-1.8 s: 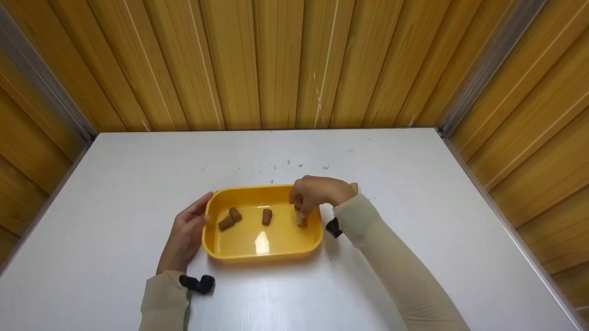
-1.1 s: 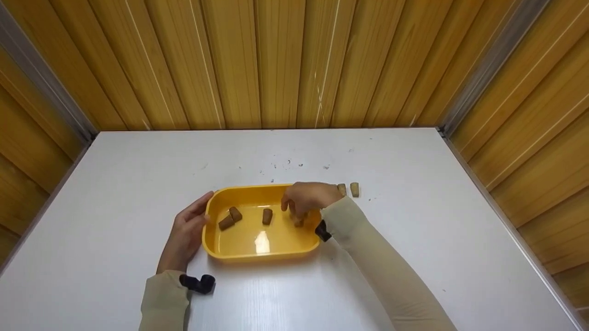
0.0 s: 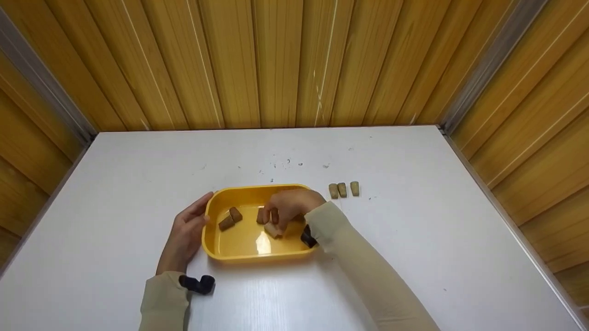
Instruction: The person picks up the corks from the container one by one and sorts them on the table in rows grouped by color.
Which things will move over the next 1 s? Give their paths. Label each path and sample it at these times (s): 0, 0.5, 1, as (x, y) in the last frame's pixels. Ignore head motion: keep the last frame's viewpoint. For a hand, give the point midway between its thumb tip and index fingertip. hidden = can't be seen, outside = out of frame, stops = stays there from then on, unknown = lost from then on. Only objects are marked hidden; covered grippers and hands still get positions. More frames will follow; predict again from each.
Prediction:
dark brown cork: (261, 216) (248, 215) (248, 215)

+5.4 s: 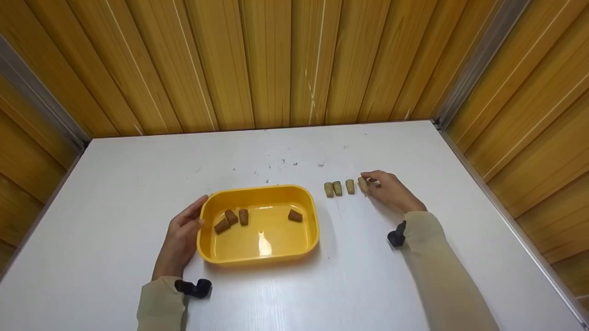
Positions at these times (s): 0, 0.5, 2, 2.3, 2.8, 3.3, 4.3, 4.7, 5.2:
right hand: (370, 184) (371, 185) (368, 179) (362, 177) (342, 177) (317, 180) (268, 198) (256, 208) (249, 216)

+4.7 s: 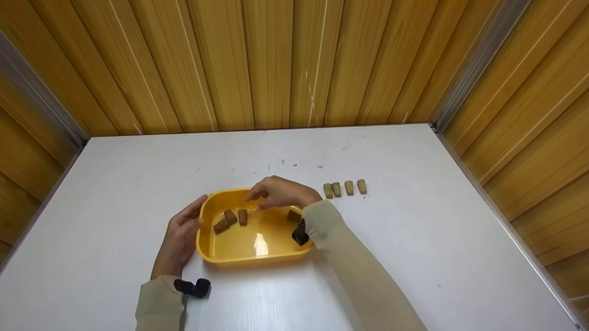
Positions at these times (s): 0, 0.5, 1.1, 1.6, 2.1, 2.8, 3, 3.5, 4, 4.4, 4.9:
dark brown cork: (243, 217) (243, 217) (243, 219) (248, 223) (250, 225) (252, 217) (255, 213) (264, 199) (283, 183) (303, 176) (322, 181)
right hand: (256, 209) (249, 216) (248, 223) (251, 231) (253, 235) (258, 223) (260, 217) (268, 205) (287, 187) (306, 180) (326, 185)

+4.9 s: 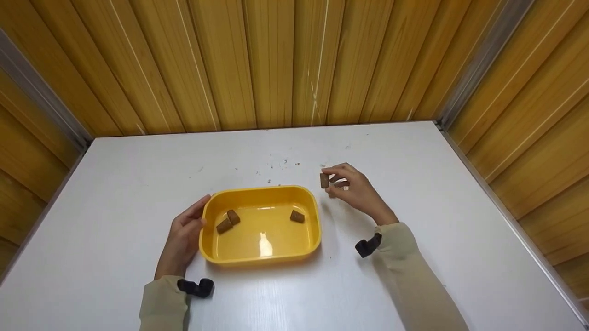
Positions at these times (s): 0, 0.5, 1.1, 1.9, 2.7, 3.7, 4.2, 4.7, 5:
dark brown cork: (324, 180) (331, 198) (333, 206) stops
right hand: (328, 184) (335, 201) (339, 209) (341, 209) (342, 210) (341, 210) (341, 205) (331, 196) (316, 203)

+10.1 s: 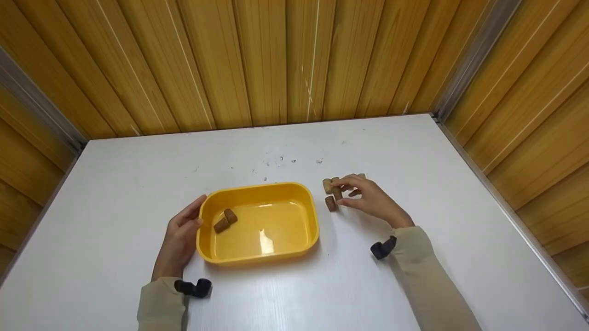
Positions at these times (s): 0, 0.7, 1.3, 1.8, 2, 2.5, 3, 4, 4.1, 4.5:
right hand: (340, 197) (350, 203) (349, 204) (347, 203) (347, 203) (347, 200) (350, 194) (323, 177) (315, 178) (288, 183)

